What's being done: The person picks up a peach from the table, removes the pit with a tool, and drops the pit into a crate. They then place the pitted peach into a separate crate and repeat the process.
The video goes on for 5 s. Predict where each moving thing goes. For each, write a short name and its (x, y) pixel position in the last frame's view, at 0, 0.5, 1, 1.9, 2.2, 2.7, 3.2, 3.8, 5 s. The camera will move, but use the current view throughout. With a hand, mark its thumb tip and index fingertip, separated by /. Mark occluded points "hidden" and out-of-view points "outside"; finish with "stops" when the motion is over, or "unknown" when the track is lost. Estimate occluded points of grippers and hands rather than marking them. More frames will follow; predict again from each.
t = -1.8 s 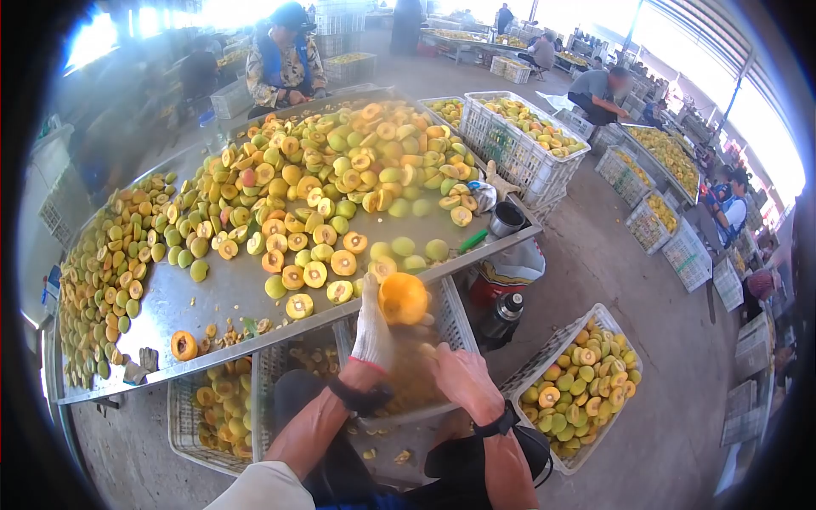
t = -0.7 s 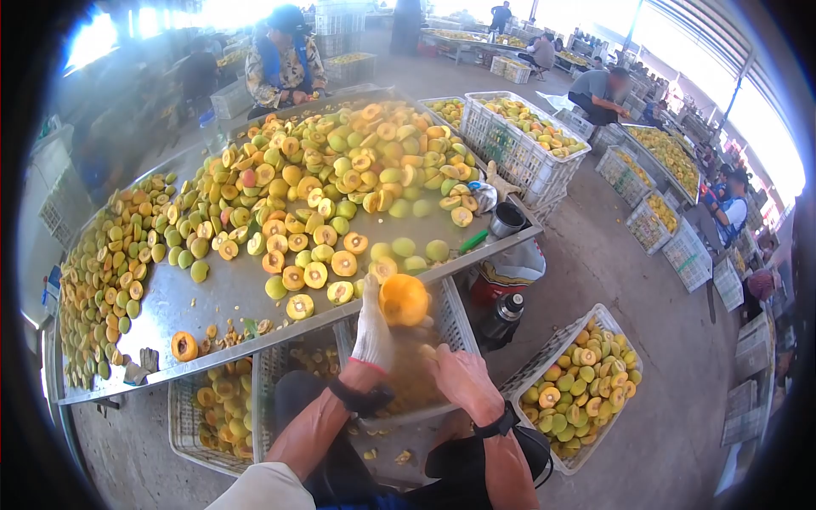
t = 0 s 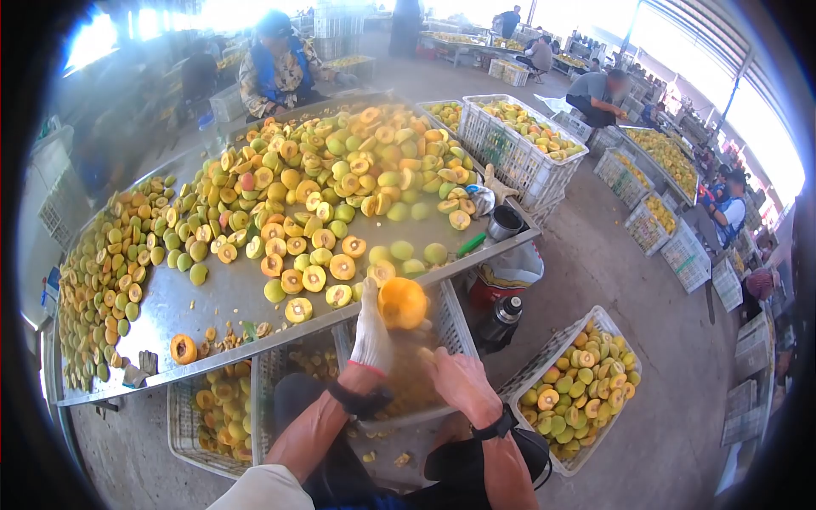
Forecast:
pitted orange peach half: (402, 303) (401, 304) (401, 303) (402, 303) (401, 303) (406, 302) (402, 302) (417, 321) hidden

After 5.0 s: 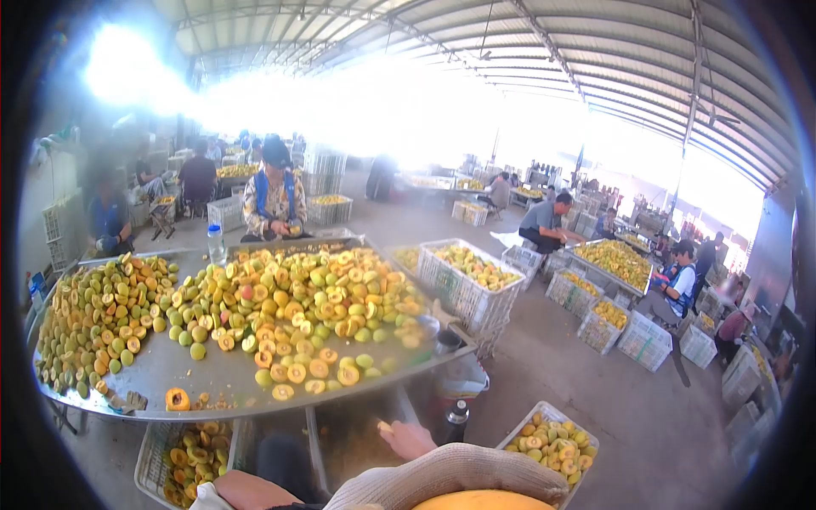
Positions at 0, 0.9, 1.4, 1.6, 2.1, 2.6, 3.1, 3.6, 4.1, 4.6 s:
pitted orange peach half: (485, 502) (340, 407) (206, 460) (197, 475) hidden hidden hidden hidden hidden hidden
wooden-handled knife: (384, 427) (387, 428) (380, 431) (370, 433) (376, 436) (377, 430) (357, 392) (353, 383) (350, 381) (388, 348)
left hand: (322, 415)/(525, 431) (265, 340)/(363, 374) (186, 444)/(208, 455) (180, 465)/(197, 473) (196, 441)/(190, 438) (197, 445)/(193, 440) (216, 446)/(214, 439) (251, 344)/(250, 347) (265, 341)/(261, 342) (281, 355)/(273, 346)
right hand: (381, 431)/(394, 434) (386, 434)/(397, 440) (376, 435)/(390, 437) (365, 437)/(380, 438) (373, 439)/(385, 438) (376, 435)/(387, 435) (355, 397)/(364, 398) (350, 386)/(362, 392) (348, 387)/(356, 386) (386, 354)/(393, 351)

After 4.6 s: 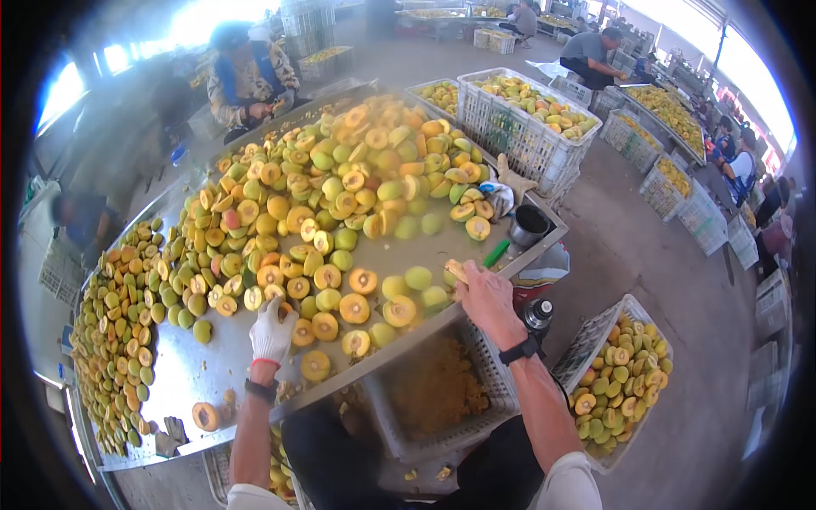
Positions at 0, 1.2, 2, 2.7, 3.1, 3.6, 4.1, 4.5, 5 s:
wooden-handled knife: (456, 270) (466, 240) (477, 245) stops
green-handled pitting tool: (495, 254) (495, 254) (495, 254) (442, 285) (460, 380) (427, 394) (419, 389) (422, 402) (434, 414)
yellow peach half: (399, 310) hidden (385, 311) (365, 335) (380, 377) (391, 390) (399, 389) (418, 400) (429, 386)
left hand: (294, 314)/(281, 299) (422, 281)/(425, 261) (367, 300)/(393, 294) (327, 315)/(364, 322) (340, 355)/(386, 363) (359, 371)/(393, 366) (361, 376)/(403, 369) (385, 391)/(428, 381) (402, 366)/(439, 366)
right hand: (456, 283)/(466, 275) (479, 266)/(478, 263) (493, 250)/(492, 248) (435, 287)/(445, 269) (444, 389)/(444, 385) (419, 418)/(432, 413) (408, 411)/(427, 413) (420, 429)/(415, 415) (444, 426)/(449, 456)

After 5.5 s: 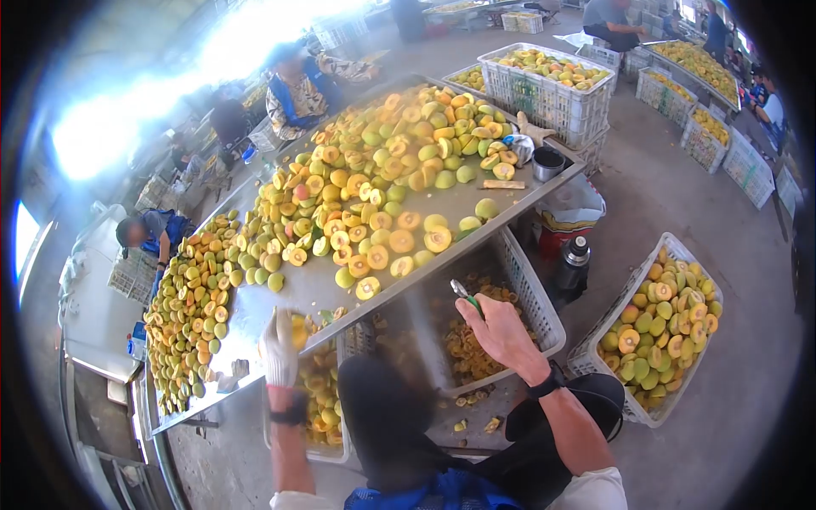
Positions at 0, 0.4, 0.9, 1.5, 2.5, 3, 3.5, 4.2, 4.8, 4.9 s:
green-handled pitting tool: (471, 301) (459, 292) (461, 288) (460, 276) (447, 286) (447, 290) (450, 290) (455, 279) (451, 291) (452, 292)
yellow-orange peach half: (402, 241) (402, 241) (405, 242) (425, 259) (434, 272) (432, 273) (436, 275) (437, 266) (437, 273) (440, 273)
left hand: (287, 312)/(304, 318) (323, 309)/(322, 305) (410, 247)/(402, 240) (426, 249)/(437, 246) (406, 245)/(430, 249) (408, 241)/(443, 256) (406, 248)/(438, 258) (401, 243)/(439, 244) (410, 245)/(442, 254) (414, 245)/(446, 256)
right hand: (462, 303)/(479, 317) (455, 303)/(463, 303) (459, 297)/(469, 298) (454, 286)/(463, 286) (437, 291)/(453, 290) (441, 299)/(460, 298) (441, 297)/(457, 297) (446, 283)/(462, 287) (438, 296)/(453, 299) (443, 298)/(457, 300)

